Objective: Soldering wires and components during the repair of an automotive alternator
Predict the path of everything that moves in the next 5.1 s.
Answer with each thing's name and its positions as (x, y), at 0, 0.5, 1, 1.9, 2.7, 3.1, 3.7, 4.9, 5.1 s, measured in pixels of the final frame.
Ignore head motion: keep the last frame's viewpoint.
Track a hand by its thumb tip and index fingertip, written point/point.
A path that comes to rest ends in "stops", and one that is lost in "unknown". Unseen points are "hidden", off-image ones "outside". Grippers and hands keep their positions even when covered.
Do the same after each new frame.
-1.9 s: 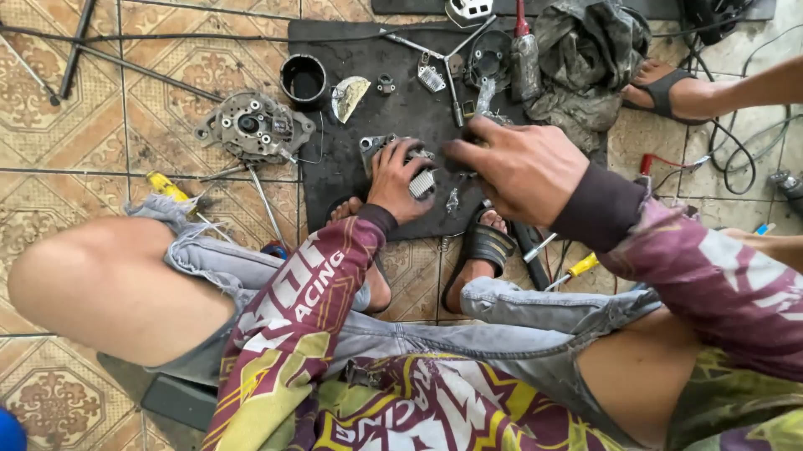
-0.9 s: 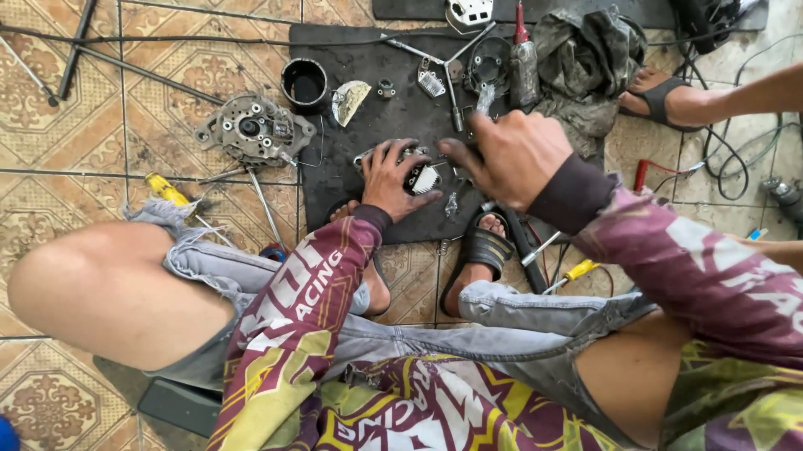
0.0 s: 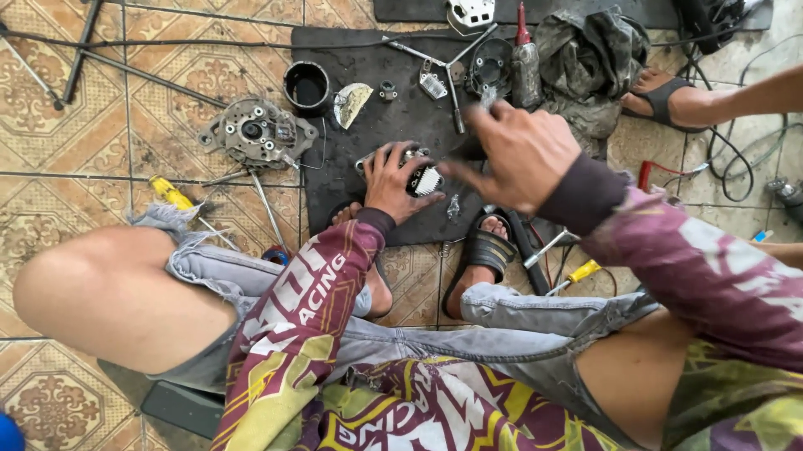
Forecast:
black and yellow handled screwdriver: (469, 150) (471, 144) (467, 151) (465, 158) (465, 153) (465, 155) (462, 149) (454, 158) (457, 153)
right hand: (446, 165)/(478, 127) (443, 152)/(482, 126) (446, 155)/(479, 138) (451, 178)/(458, 145) (441, 182)/(448, 135) (459, 166)/(480, 153) (447, 150)/(484, 143) (456, 177)/(476, 153) (454, 166)/(469, 145)

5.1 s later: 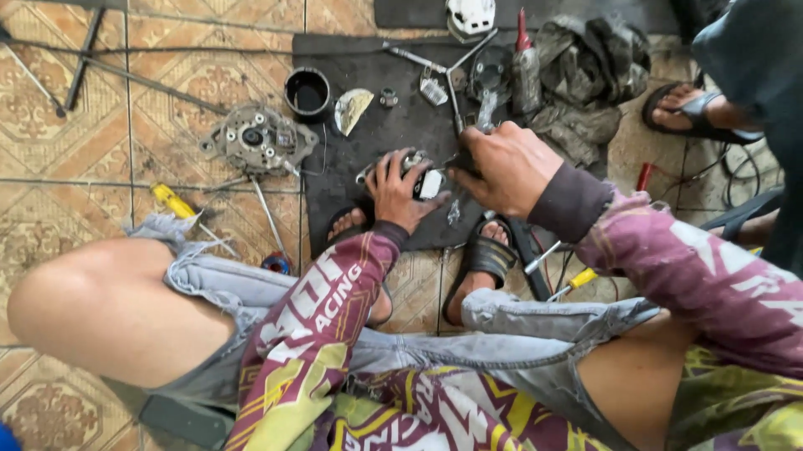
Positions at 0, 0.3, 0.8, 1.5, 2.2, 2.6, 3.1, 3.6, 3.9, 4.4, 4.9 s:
black and yellow handled screwdriver: (462, 160) (476, 169) (464, 184) (447, 192) (456, 190) (455, 184) (454, 184) (462, 185) stops
left hand: (452, 195)/(431, 163) (444, 205)/(419, 165) (431, 196)/(421, 189) (432, 194)/(421, 188) (435, 199)/(415, 170) (436, 197)/(416, 174) (435, 198)/(417, 179) (436, 198)/(418, 180) stops
right hand: (459, 173)/(473, 152) (468, 184)/(471, 162) (464, 200)/(462, 170) (464, 206)/(454, 208) (449, 213)/(449, 165) (458, 200)/(472, 181) (467, 203)/(467, 172) (458, 201)/(470, 156) (461, 214)/(460, 176) (440, 196)/(465, 157) (441, 191)/(478, 166)

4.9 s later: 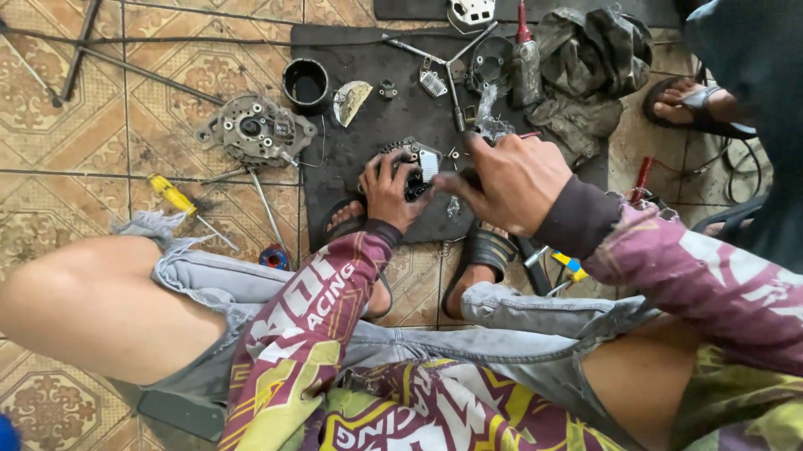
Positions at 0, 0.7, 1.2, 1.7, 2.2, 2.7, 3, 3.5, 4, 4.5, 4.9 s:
black and yellow handled screwdriver: (467, 178) (459, 176) (460, 178) (454, 178) (459, 182) (460, 178) (454, 184) (449, 194) (450, 192) (457, 188) (445, 188)
left hand: (439, 184)/(417, 173) (437, 186)/(416, 171) (439, 185)/(417, 171) (438, 183)/(415, 171) (443, 190)/(415, 153) (443, 188)/(420, 154) (441, 188)/(417, 155) (440, 194)/(425, 153) stops
right hand: (442, 181)/(479, 156) (452, 190)/(478, 170) (464, 187)/(475, 166) (470, 211)/(454, 174) (454, 205)/(446, 150) (451, 182)/(482, 171) (468, 199)/(483, 181) (471, 199)/(474, 202) (471, 196)/(470, 193) (476, 204)/(491, 193) (468, 194)/(465, 188)

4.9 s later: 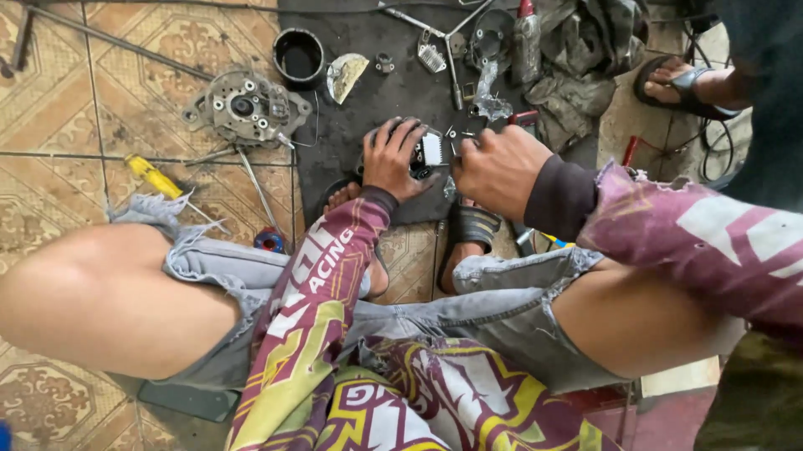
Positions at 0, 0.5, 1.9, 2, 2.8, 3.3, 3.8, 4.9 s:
black and yellow handled screwdriver: (452, 165) (450, 165) (439, 144) (438, 140) (449, 145) (460, 156) (462, 156) (450, 175)
left hand: (436, 173)/(428, 125) (432, 168)/(430, 127) (435, 159)/(424, 140) (430, 151)/(423, 141) (438, 175)/(425, 150) (436, 180)/(423, 156) (437, 173)/(422, 151) (428, 168)/(418, 160)
right hand: (476, 172)/(473, 166) (475, 176)/(470, 169) (464, 149)/(463, 148) (464, 148)/(467, 153) (471, 164)/(465, 161) (462, 167)/(466, 138) (466, 165)/(479, 149) (473, 191)/(473, 173)

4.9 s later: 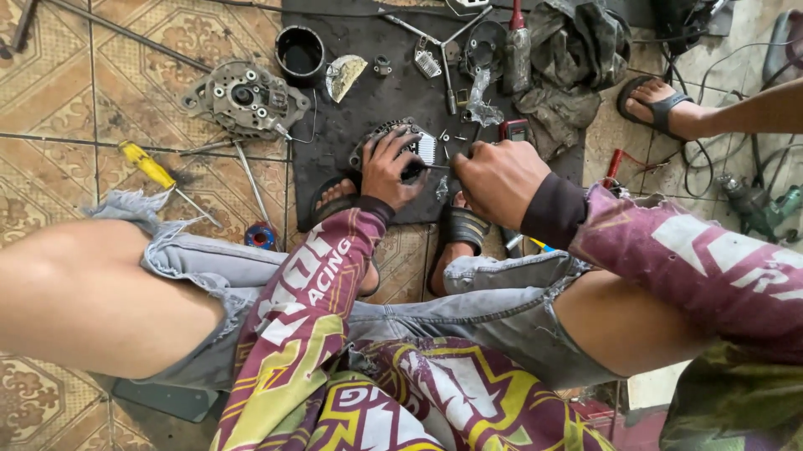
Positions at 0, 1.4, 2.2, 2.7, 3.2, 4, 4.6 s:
black and yellow handled screwdriver: (452, 168) (497, 156) (438, 117) stops
alternator body with finned regulator: (401, 152) (419, 163) (410, 142) stops
small dark green cap: (381, 66) (381, 66) (381, 66) (397, 66) (484, 143) (472, 167) (457, 189)
black brush holder: hidden hidden (388, 99) (424, 120) (475, 149) (465, 175) (446, 192)
left hand: (428, 169)/(419, 161) (431, 197)/(408, 119) (415, 110)/(399, 91) (386, 79)/(393, 59) (484, 169)/(481, 128) (481, 181)/(479, 156) (454, 199)/(453, 187)
right hand: (473, 185)/(472, 169) (501, 174)/(505, 155) (456, 178)/(455, 175) (464, 161)/(460, 158) (489, 155)/(482, 135) (483, 164)/(473, 166) (474, 184)/(475, 187)

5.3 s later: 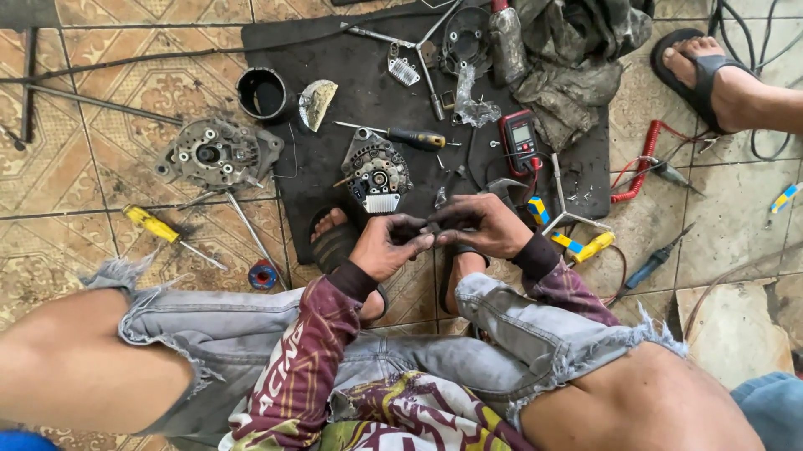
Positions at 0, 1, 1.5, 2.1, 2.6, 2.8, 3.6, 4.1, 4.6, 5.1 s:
small dark green cap: (433, 228) (450, 195) (457, 203) (446, 194) (485, 194) (483, 192) (471, 177) stops
black brush holder: (419, 233) (435, 205) (443, 210) (423, 207) (421, 223) (428, 218) (452, 191) (449, 207) (465, 219) (467, 219)
left hand: (432, 241)/(426, 224) (442, 206)/(438, 193) (448, 219)/(442, 203) (448, 211)/(438, 206) (452, 236)/(441, 221) (463, 229)/(452, 212) (466, 205)/(464, 176) (463, 226)/(465, 197) (472, 233)/(476, 208) (473, 232)/(471, 207)
right hand: (439, 238)/(434, 223) (448, 205)/(454, 184) (460, 212)/(463, 196) (460, 203)/(457, 188) (490, 196)/(494, 203) (469, 146)/(480, 148) (546, 176)/(532, 172) (498, 233)/(494, 213) (497, 233)/(485, 222) (492, 230)/(483, 221)

